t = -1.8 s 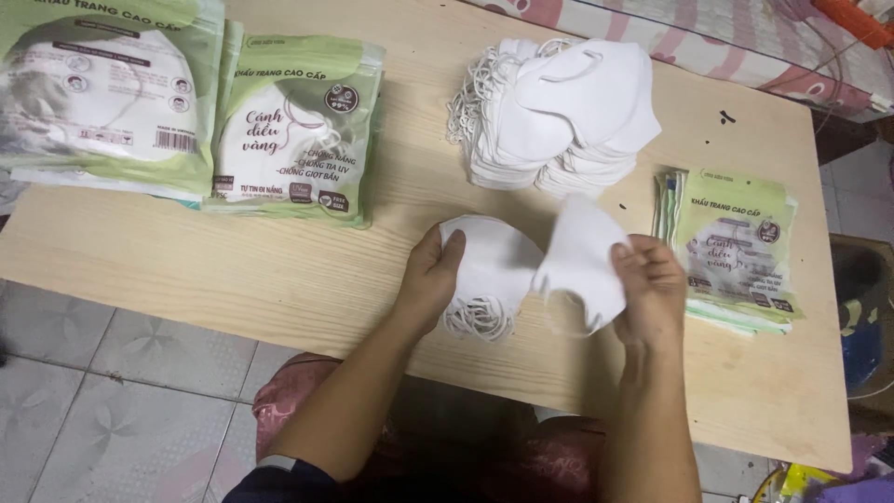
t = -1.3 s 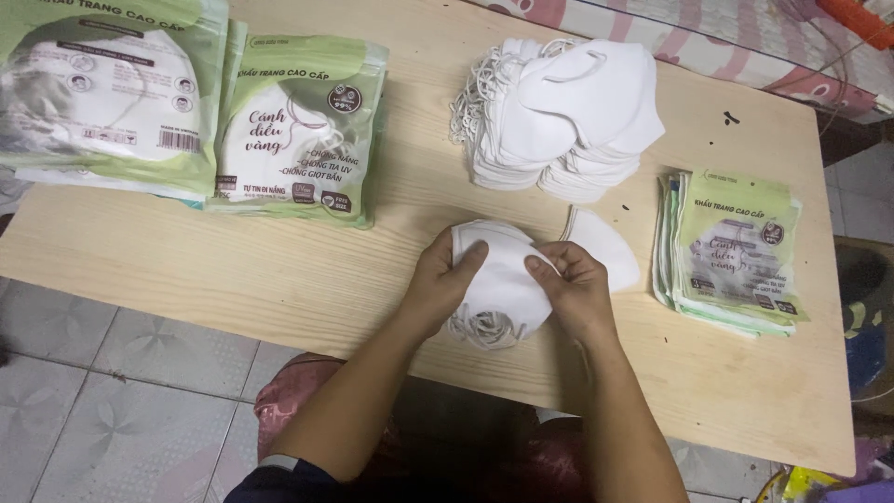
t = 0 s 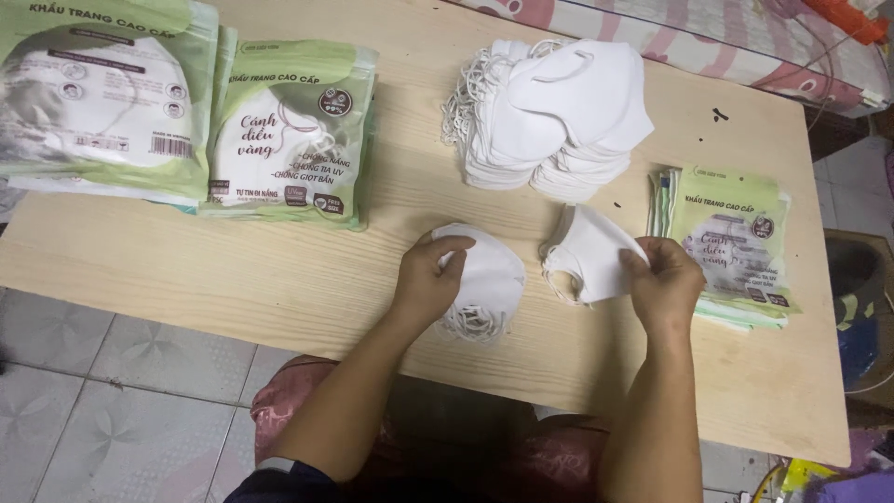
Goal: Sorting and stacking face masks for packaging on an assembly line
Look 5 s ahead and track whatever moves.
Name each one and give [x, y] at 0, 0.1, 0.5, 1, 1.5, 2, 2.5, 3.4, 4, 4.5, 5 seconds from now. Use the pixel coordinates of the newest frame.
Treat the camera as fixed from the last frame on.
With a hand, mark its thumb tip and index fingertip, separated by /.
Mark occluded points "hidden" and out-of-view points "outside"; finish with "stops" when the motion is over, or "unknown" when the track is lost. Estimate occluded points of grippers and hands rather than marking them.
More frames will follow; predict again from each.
small stack of white face masks: [582, 234] [582, 234] [582, 234] [582, 234] [583, 250] [579, 238] [533, 267] [528, 271] [499, 264] hidden hidden
white face mask: [592, 254] [590, 254] [525, 276] [492, 272] hidden hidden hidden hidden hidden hidden hidden
left hand: [459, 253]/[471, 241] [461, 253]/[470, 242] [455, 227]/[477, 241] [465, 242]/[472, 235] [462, 237]/[468, 232] [462, 238]/[466, 233] [455, 232]/[469, 236] [463, 234]/[472, 255] [458, 239]/[476, 240] [459, 229]/[478, 229] [471, 249]/[483, 242]
right hand: [626, 253]/[638, 247] [628, 254]/[637, 248] [549, 264]/[554, 251] [553, 245]/[554, 232] [597, 258]/[630, 234] [631, 241]/[636, 234] [570, 248]/[572, 240] [581, 253]/[584, 245] [549, 247]/[553, 241] [550, 249]/[557, 243] [519, 255]/[530, 246]

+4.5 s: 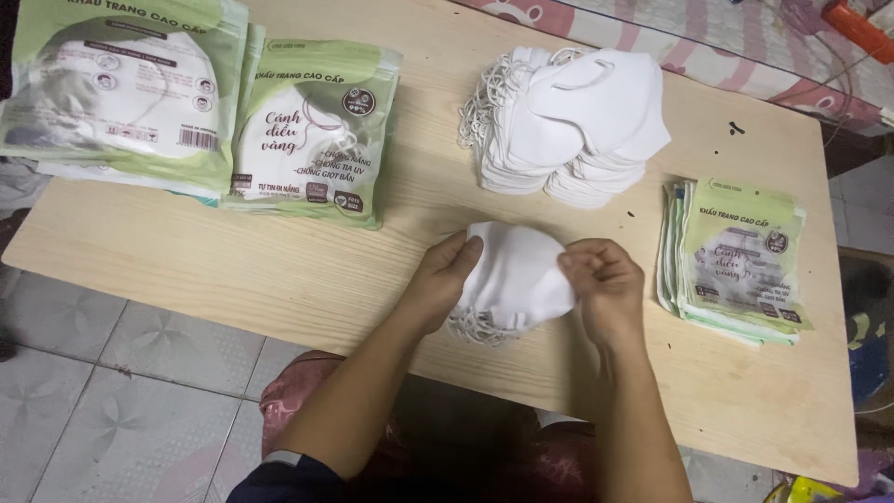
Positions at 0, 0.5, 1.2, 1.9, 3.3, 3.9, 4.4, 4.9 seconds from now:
stack of white face masks: [510, 278] [502, 283] [459, 248] [493, 269] [484, 265] [509, 294] stops
small stack of white face masks: hidden hidden [526, 280] [599, 238] hidden [620, 237] stops
few white face masks: hidden hidden hidden hidden [598, 270] [517, 294] hidden hidden
left hand: [475, 231]/[494, 232] [486, 251]/[498, 245] [443, 221]/[454, 209] [468, 244]/[475, 240] [462, 238]/[468, 233] [480, 248]/[496, 250] stops
right hand: [564, 255]/[572, 249] [533, 259]/[544, 251] [445, 316]/[449, 293] [533, 292]/[539, 239] [644, 266]/[656, 258] [549, 279]/[556, 267] [541, 273]/[547, 272] [548, 276]/[557, 276]

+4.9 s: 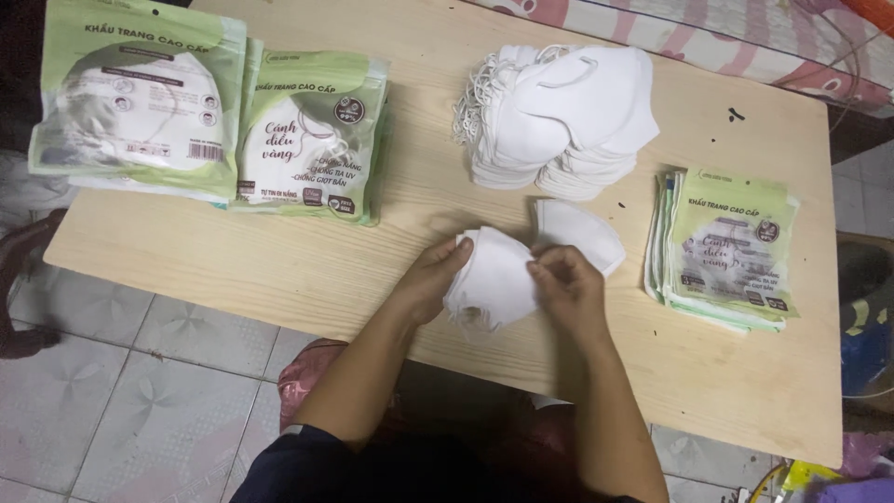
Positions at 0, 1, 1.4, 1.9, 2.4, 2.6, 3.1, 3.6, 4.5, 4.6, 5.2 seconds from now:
stack of white face masks: [493, 278] [483, 263] [470, 249] [494, 268] [491, 266] [491, 266] [488, 277] [486, 279] [488, 267] [491, 259] [497, 277]
few white face masks: [581, 233] [569, 239] [565, 254] [502, 266] hidden hidden hidden hidden hidden hidden hidden
left hand: [470, 242]/[485, 243] [463, 233]/[467, 229] [444, 227]/[450, 219] [459, 225]/[471, 224] [462, 226]/[468, 225] [458, 224]/[464, 222] [473, 239]/[478, 237] [475, 238]/[485, 243] [464, 226]/[474, 227] [453, 225]/[460, 227] [467, 236]/[483, 244]
right hand: [530, 265]/[539, 264] [596, 235]/[618, 219] [607, 241]/[617, 234] [539, 251]/[546, 246] [531, 253]/[543, 246] [540, 256]/[548, 249] [529, 260]/[535, 260] [534, 258]/[523, 258] [525, 264]/[541, 257] [529, 262]/[543, 254] [523, 269]/[534, 267]

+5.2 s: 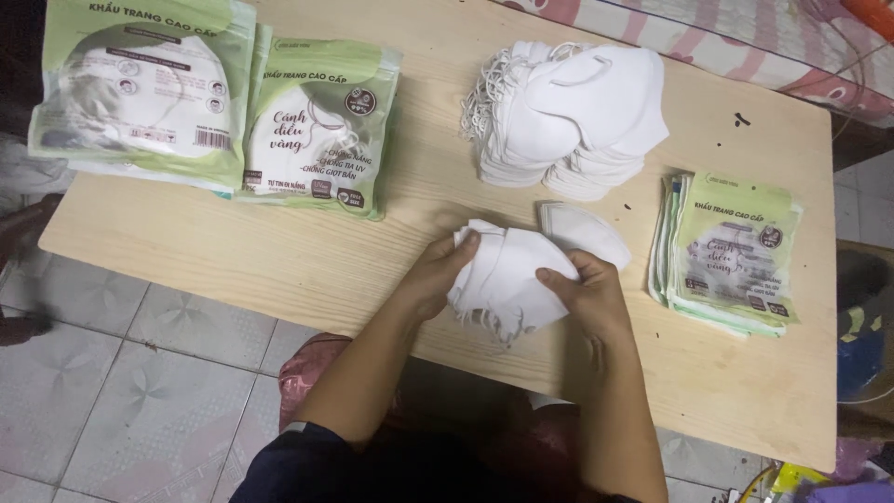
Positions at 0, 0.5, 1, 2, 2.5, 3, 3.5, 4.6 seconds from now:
stack of white face masks: [506, 278] [511, 279] [501, 285] [490, 260] [486, 258] [497, 276] [493, 263] [501, 269]
few white face masks: hidden hidden [586, 240] [595, 240] [595, 242] [502, 274] hidden hidden
left hand: [477, 235]/[491, 243] [479, 233]/[486, 237] [497, 255]/[499, 255] [469, 231]/[471, 228] [463, 226]/[465, 222] [487, 238]/[487, 235] [474, 232]/[449, 203] [459, 219]/[481, 225]
right hand: [532, 270]/[543, 268] [525, 266]/[536, 260] [519, 271]/[524, 262] [629, 242]/[645, 238] [641, 243]/[646, 241] [528, 263]/[531, 253] [571, 264]/[570, 262] [500, 307]/[516, 253]

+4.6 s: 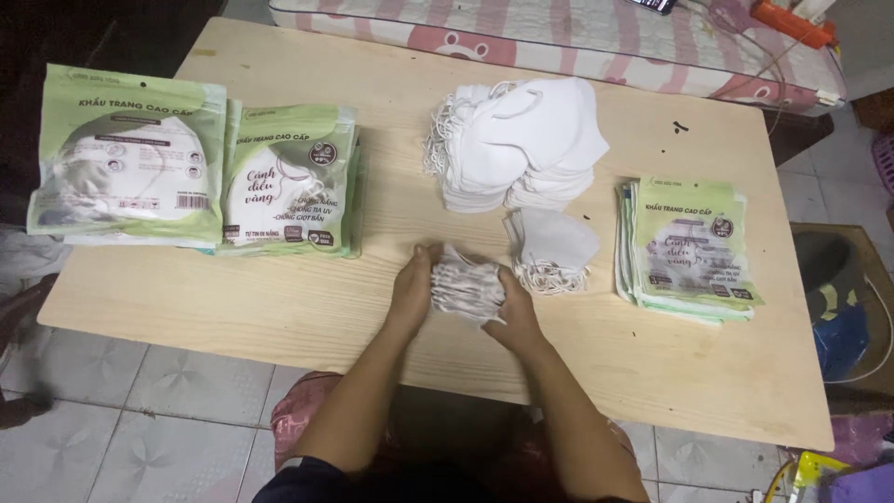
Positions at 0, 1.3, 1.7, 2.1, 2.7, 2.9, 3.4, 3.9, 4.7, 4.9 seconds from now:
stack of white face masks: [467, 285] [480, 283] [479, 283] [477, 284] [461, 274] [469, 296] [473, 284] [457, 307] stops
left hand: [418, 243]/[443, 247] [434, 263]/[448, 243] [437, 262]/[445, 240] [431, 255]/[446, 233] [441, 262]/[444, 251] [459, 298]/[464, 279] [447, 256]/[431, 231] [432, 251]/[448, 265] [436, 256]/[461, 277] [441, 247]/[467, 264]
right hand: [472, 321]/[480, 270] [467, 298]/[481, 275] [462, 301]/[478, 271] [476, 295]/[484, 281] [532, 279]/[514, 257] [496, 299]/[524, 244] [476, 294]/[490, 280] [454, 316]/[465, 302] [470, 313]/[473, 293] [469, 305]/[473, 269]

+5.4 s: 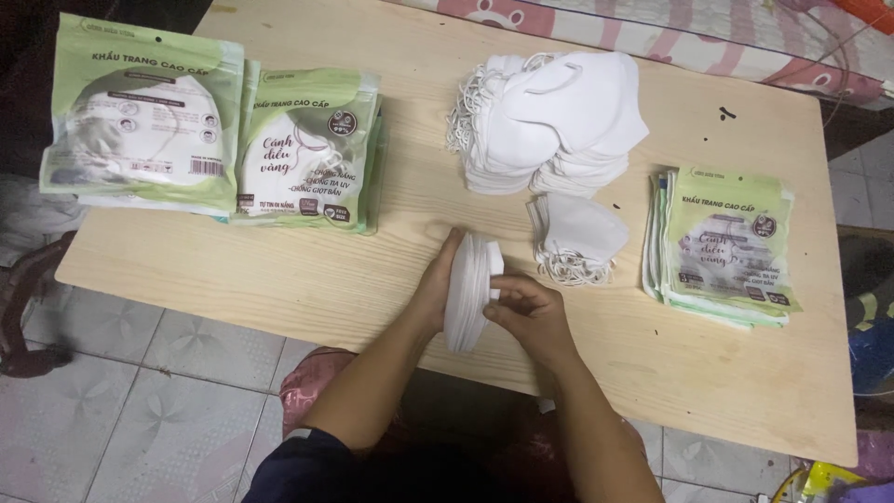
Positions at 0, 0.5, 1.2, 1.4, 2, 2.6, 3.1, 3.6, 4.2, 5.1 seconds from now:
right hand: [489, 313]/[491, 285] [490, 300]/[487, 284] [481, 307]/[485, 279] [490, 312]/[491, 287] [483, 312]/[488, 275] [501, 290]/[490, 272] [504, 293]/[504, 263] [486, 304]/[491, 269] [480, 307]/[487, 273] [491, 296]/[506, 248]

